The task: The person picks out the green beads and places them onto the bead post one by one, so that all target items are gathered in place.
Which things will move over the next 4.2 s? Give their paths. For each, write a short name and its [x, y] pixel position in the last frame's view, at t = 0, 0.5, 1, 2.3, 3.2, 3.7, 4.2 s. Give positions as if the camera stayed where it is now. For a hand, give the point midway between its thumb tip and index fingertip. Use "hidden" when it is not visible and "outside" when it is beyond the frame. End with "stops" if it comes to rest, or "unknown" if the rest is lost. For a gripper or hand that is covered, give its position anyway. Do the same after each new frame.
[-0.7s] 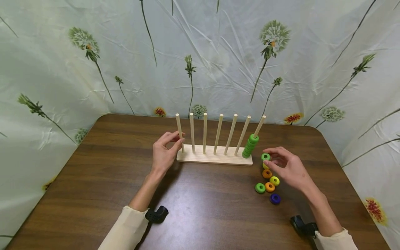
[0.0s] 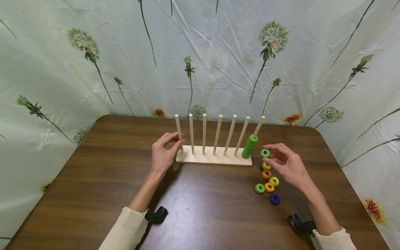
green bead: [266, 153] [266, 148] [268, 141] [269, 123] [265, 117] [258, 126] [255, 135]
right hand: [263, 156] [264, 150] [267, 142] [272, 124] [267, 118] [265, 120] [266, 128]

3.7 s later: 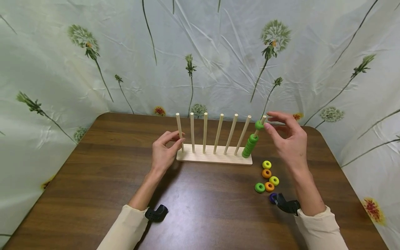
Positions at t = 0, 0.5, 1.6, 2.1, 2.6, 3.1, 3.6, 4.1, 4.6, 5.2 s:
green bead: [259, 125] [256, 134] stops
green bead: [260, 187] [260, 187] [260, 187] [260, 187] [260, 187] [260, 187] [260, 187] [260, 187] [260, 186] [260, 178]
right hand: [267, 119] [267, 128] [267, 148] [265, 158] [263, 170] [259, 178] [258, 186] [258, 189] [257, 188] [258, 178]

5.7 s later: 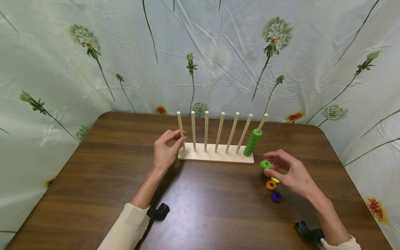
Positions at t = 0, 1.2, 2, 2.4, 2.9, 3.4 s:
green bead: [265, 165] [269, 142] [268, 131] [271, 125] [272, 119] [270, 115]
right hand: [263, 165] [268, 144] [269, 132] [273, 126] [275, 121] [272, 116]

